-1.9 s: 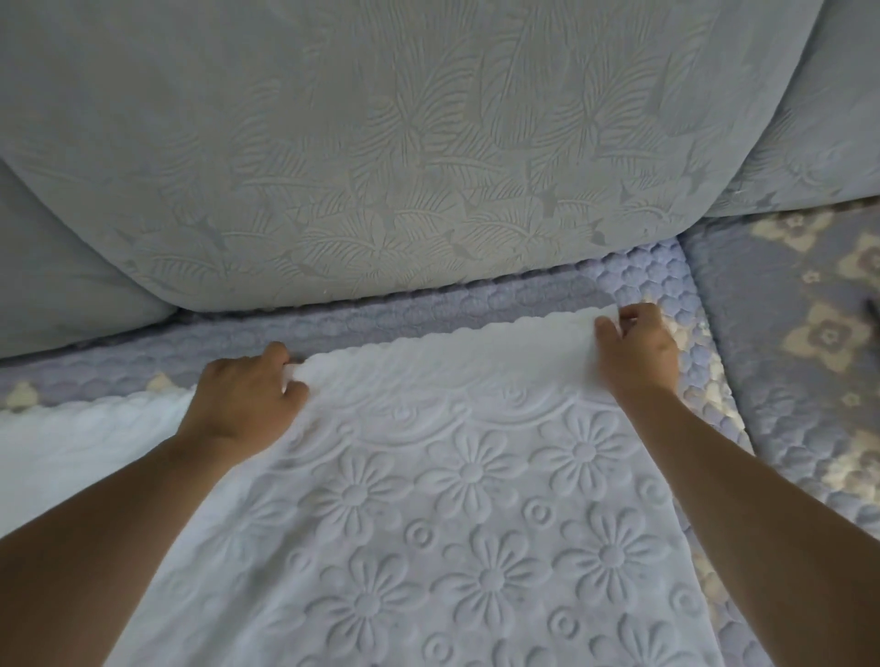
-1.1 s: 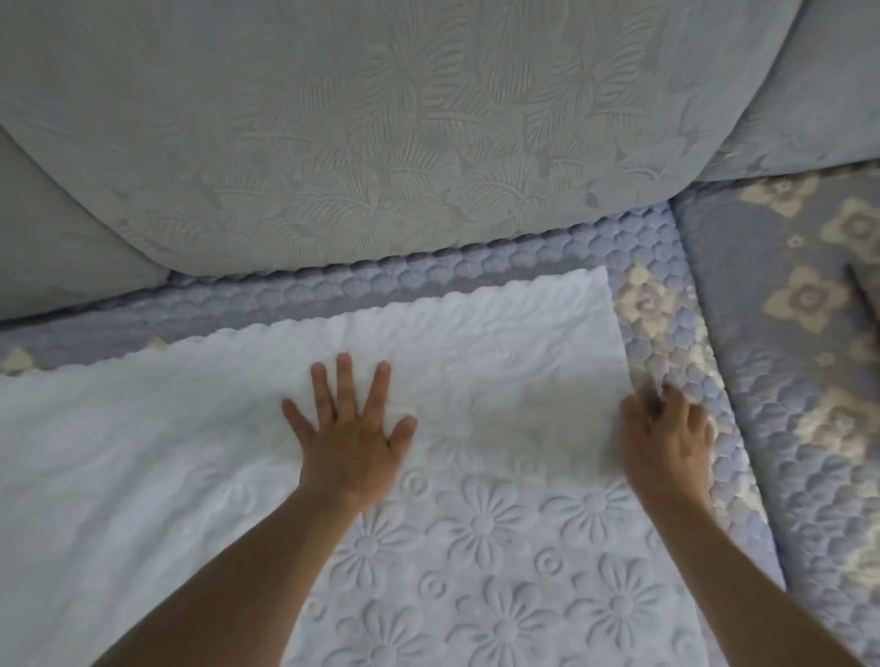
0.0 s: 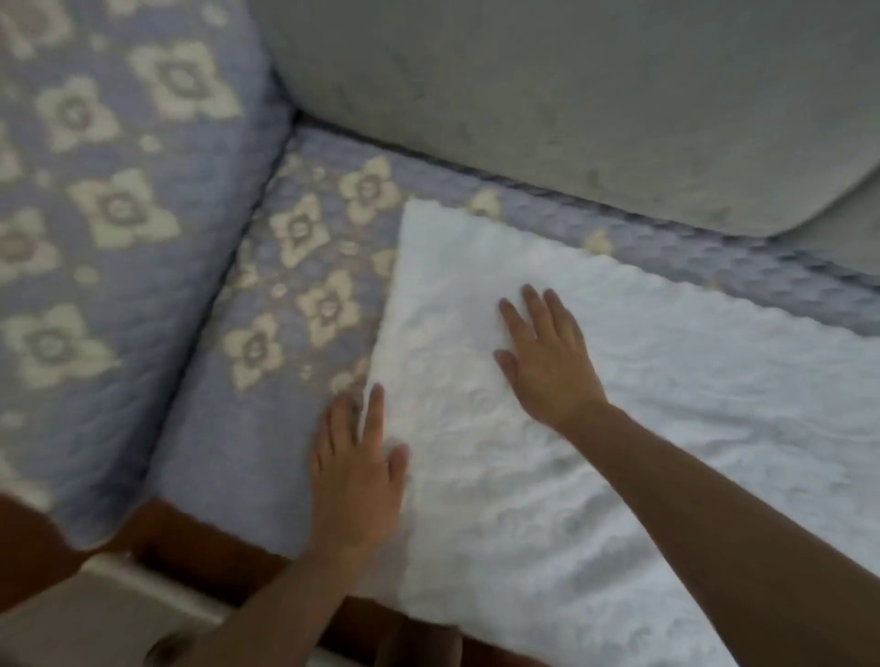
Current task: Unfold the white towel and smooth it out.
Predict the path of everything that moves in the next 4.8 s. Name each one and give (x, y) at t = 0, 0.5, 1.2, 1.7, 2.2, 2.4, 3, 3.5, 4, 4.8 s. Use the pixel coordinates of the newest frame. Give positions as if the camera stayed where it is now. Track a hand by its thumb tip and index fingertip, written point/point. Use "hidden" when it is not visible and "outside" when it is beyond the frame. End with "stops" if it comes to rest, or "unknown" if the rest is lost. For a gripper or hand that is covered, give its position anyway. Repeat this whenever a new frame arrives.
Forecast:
white embossed floral towel: (660, 468) (653, 427) (654, 426) (659, 421) (641, 444) (647, 438) (650, 438) (650, 444) (650, 448) (647, 441)
left hand: (400, 449)/(372, 397) (395, 478)/(400, 441) (402, 460)/(377, 413) (408, 467)/(387, 416) (382, 451)/(347, 414) (360, 429)/(351, 415) (403, 473)/(407, 467) (359, 459)/(365, 454) (382, 476)/(336, 439) (351, 458)/(357, 454)
right hand: (505, 346)/(515, 303) (357, 361)/(395, 369) (398, 372)/(401, 363) (387, 357)/(400, 370) (385, 334)/(358, 327) (410, 331)/(393, 321) (431, 330)/(419, 338) (388, 348)/(399, 358) (412, 360)/(378, 337) (395, 326)/(387, 330)

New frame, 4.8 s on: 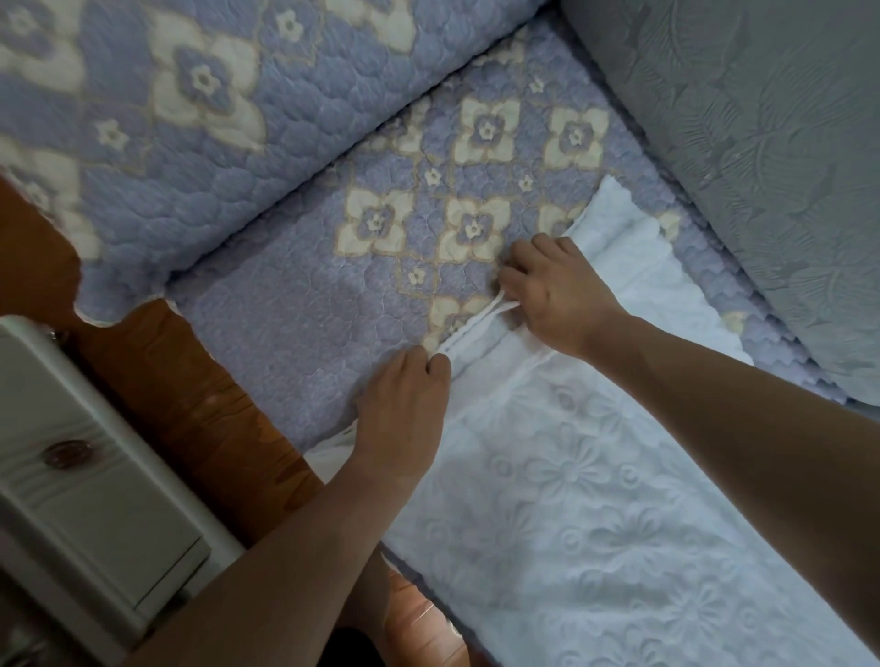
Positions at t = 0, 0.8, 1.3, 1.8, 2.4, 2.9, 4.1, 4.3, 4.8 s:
white embossed floral towel: (619, 495) (617, 504) (617, 503) (631, 497) (633, 489) (606, 500) outside outside outside
left hand: (419, 386)/(431, 387) (460, 358)/(445, 353) (411, 371)/(434, 358) (425, 384)/(431, 369) (399, 423)/(366, 397) (387, 431)/(358, 432) outside outside outside
right hand: (529, 287)/(517, 286) (528, 292)/(517, 287) (536, 269)/(530, 260) (564, 327)/(538, 296) (600, 246)/(577, 202) (620, 230)/(630, 208) outside outside outside

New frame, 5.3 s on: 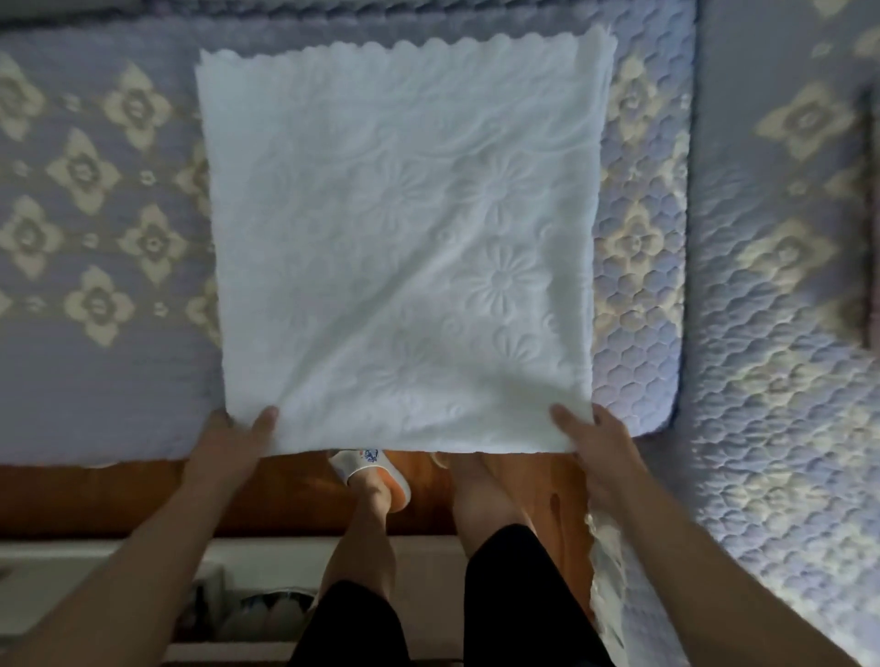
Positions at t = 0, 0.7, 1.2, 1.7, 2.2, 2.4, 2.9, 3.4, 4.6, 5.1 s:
white embossed floral towel: (406, 250) (392, 307) (400, 175) (403, 185) (403, 185) (412, 196) (403, 112) (513, 198) (624, 227) outside
left hand: (276, 412)/(237, 414) (206, 451)/(190, 405) (190, 100)/(202, 107) (330, 172)/(305, 117) (295, 121)/(270, 78) (246, 147)/(227, 162) (346, 45)/outside (516, 196)/(507, 142) (557, 261)/(573, 256) unknown
right hand: (549, 407)/(560, 407) (565, 466)/(571, 458) (594, 128)/(623, 134) (529, 115)/(574, 67) (466, 75)/(507, 39) (360, 94)/(388, 69) outside (604, 166)/(629, 103) (733, 219)/(700, 226) unknown

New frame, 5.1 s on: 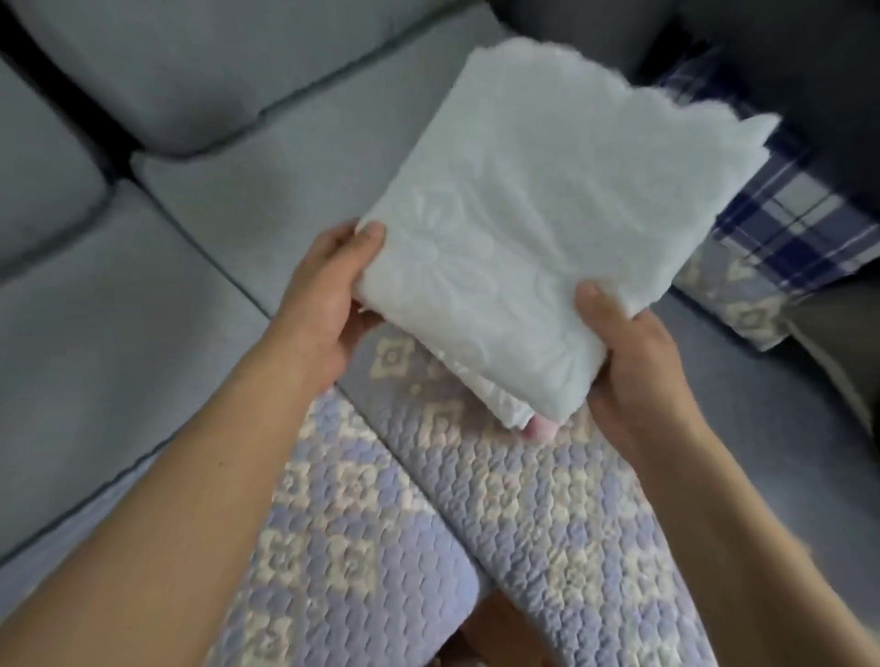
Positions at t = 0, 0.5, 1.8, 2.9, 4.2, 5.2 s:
white embossed floral towel: (543, 220) (511, 325) (511, 323) hidden hidden outside
folded pale blue towel: (495, 402) hidden (481, 398) outside outside outside
folded pink patterned towel: (540, 430) (540, 430) (566, 391) outside hidden outside
left hand: (384, 232)/(385, 228) (448, 325)/(417, 324) (491, 295)/(460, 280) unknown
right hand: (580, 292)/(566, 280) (531, 374)/(534, 399) (554, 338)/(577, 347) outside unknown

